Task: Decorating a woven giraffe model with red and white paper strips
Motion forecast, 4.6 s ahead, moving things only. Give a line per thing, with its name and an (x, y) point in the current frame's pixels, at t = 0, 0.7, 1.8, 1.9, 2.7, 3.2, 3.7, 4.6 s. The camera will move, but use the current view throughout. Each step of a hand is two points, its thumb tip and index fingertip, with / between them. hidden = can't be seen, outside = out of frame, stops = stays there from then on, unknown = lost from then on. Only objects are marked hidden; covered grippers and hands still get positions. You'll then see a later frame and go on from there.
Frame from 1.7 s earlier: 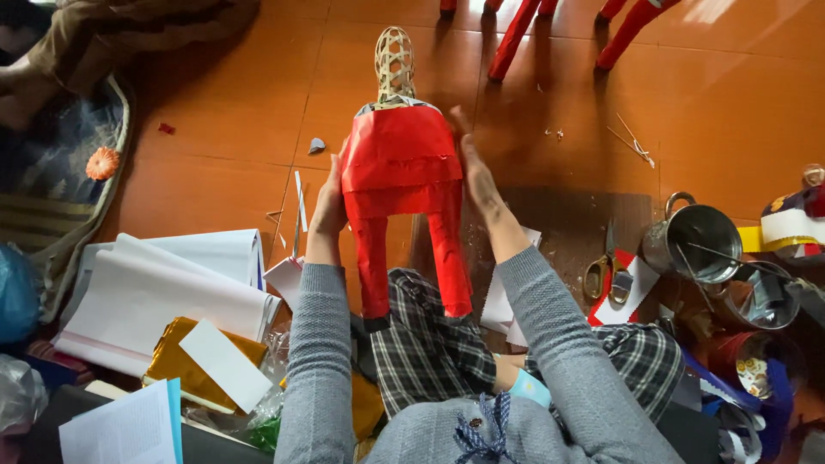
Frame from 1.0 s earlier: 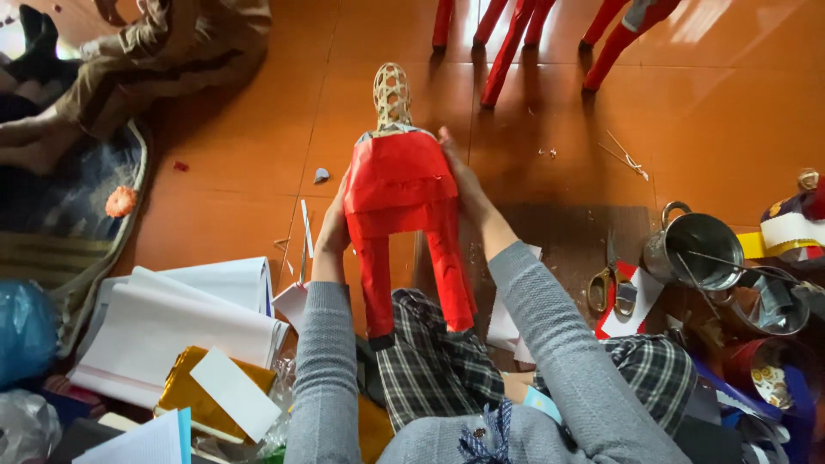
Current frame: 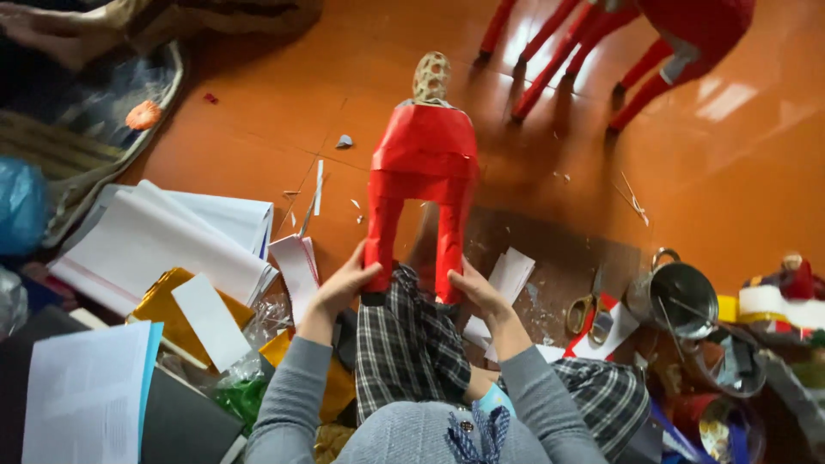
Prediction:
woven giraffe model with red and grey paper: (424, 152) (552, 168) (580, 181) (581, 179) (583, 167) stops
thin glue stick: (670, 325) (670, 325) (670, 325) (670, 325) (670, 325) (670, 325) (670, 325) (679, 307)
left hand: (389, 261)/(375, 228) (475, 250)/(470, 217) (485, 251)/(485, 224) (486, 255)/(477, 220) (89, 121)/(28, 125) (348, 138)/(340, 132) (493, 310)/(506, 303) (489, 312)/(492, 298)
right hand: (451, 268)/(449, 248) (492, 266)/(492, 233) (537, 293)/(550, 287) (536, 292)/(549, 287) (499, 323)/(497, 308) (489, 313)/(490, 310) (493, 322)/(496, 307) (662, 321)/(677, 318)

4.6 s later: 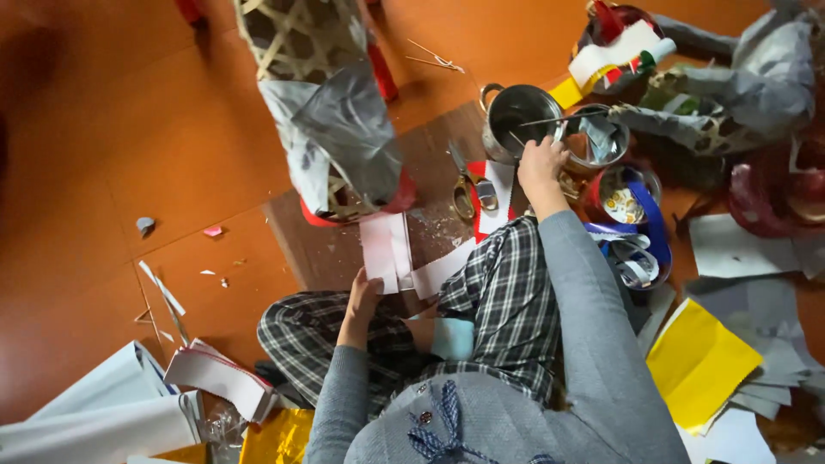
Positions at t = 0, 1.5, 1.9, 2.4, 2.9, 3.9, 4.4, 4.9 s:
thin glue stick: (521, 142) (384, 238) (418, 305) (430, 298) (394, 245) (534, 152) stops
red paper strip with white back: (382, 253) (389, 254) (390, 248) (389, 250) (389, 257) (400, 297) (397, 302) (391, 273)
left hand: (386, 277)/(382, 261) (396, 287)/(395, 275) (404, 291)/(396, 276) (390, 286)/(390, 281) (393, 288)/(396, 281) (376, 294)/(388, 287) (379, 311)/(381, 301) (325, 302)/(325, 299)
right hand: (523, 159)/(531, 147) (404, 261)/(395, 254) (445, 332)/(433, 324) (454, 338)/(442, 326) (406, 265)/(413, 259) (415, 288)/(394, 291) (407, 304)/(397, 292) (442, 272)/(438, 264)

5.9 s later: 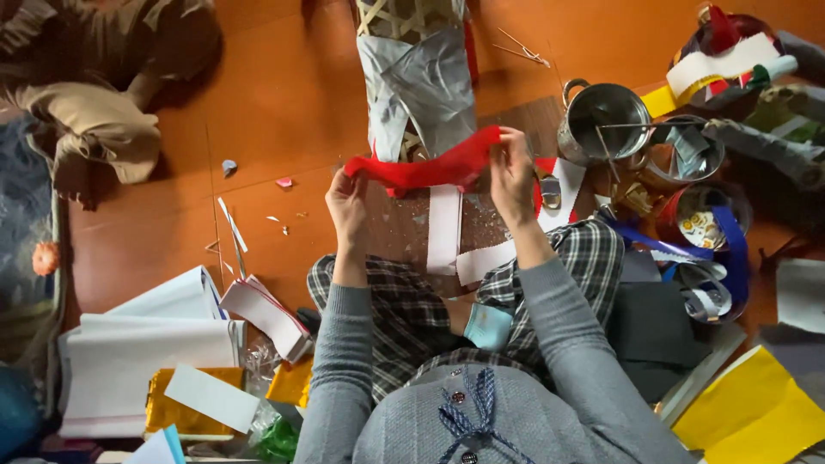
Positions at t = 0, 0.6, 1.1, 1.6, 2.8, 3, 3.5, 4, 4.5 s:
thin glue stick: (606, 152) (606, 152) (606, 152) (606, 152) (606, 152) (606, 142) (590, 136) (508, 181) (439, 219)
left hand: (366, 171)/(361, 161) (360, 146)/(368, 147) (361, 145)/(368, 147) (362, 149)/(357, 136) (434, 242)/(419, 242) (454, 263)/(428, 248) (432, 247)/(427, 244) (437, 245)/(434, 245) (441, 256)/(440, 252)
right hand: (493, 143)/(487, 143) (490, 139)/(476, 143) (485, 126)/(476, 133) (481, 127)/(480, 106) (502, 197)/(499, 195) (573, 163)/(579, 158) (607, 176)/(602, 157) (562, 251)/(548, 244) (460, 246)/(451, 236)

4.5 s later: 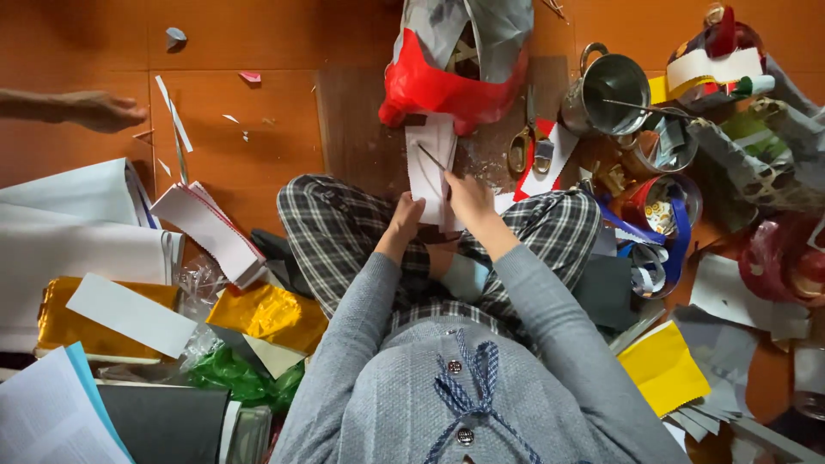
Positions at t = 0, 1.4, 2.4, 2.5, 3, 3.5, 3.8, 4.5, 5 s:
thin glue stick: (432, 157) (641, 111) (603, 118) stops
red paper strip with white back: (428, 170) (458, 172) (491, 140) (494, 113) (487, 58) (491, 52) (482, 52) (466, 56) (470, 56)
left hand: (424, 197)/(421, 194) (415, 180)/(420, 183) (399, 135)/(397, 128) (391, 111)/(391, 109) (370, 24)/(383, 60) (402, 14)/(397, 49) (403, 15)/(400, 45) (380, 35)/(372, 12) (417, 52)/(406, 12)
right hand: (454, 189)/(445, 178) (614, 143)/(628, 126) (533, 146)/(528, 143) (554, 106)/(549, 117) (556, 56)/(539, 85) (547, 45)/(525, 71) (541, 39)/(527, 66) (538, 57)/(548, 22) (513, 73)/(531, 29)

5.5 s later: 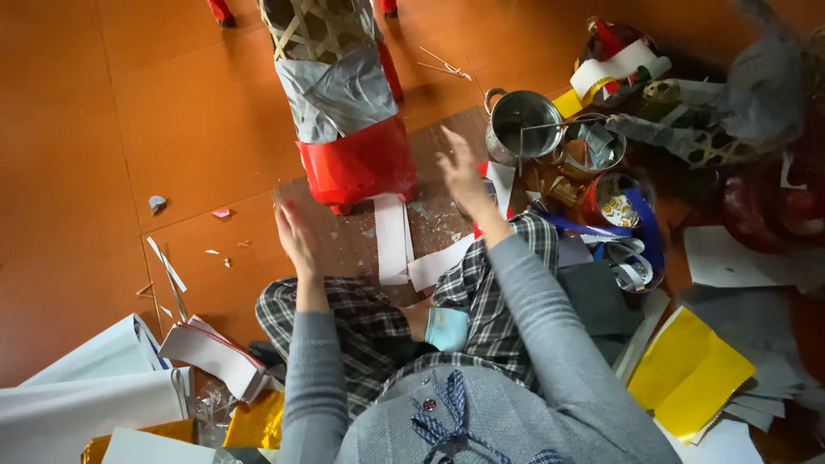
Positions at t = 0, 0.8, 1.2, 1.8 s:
thin glue stick: (521, 150) (509, 156) (512, 162) (383, 240)
left hand: (297, 216)/(289, 201) (396, 263)/(378, 257) (394, 266)/(375, 254) (387, 276)/(382, 270)
right hand: (443, 154)/(447, 131) (510, 185)/(515, 175) (519, 182)/(509, 176) (420, 257)/(406, 246)

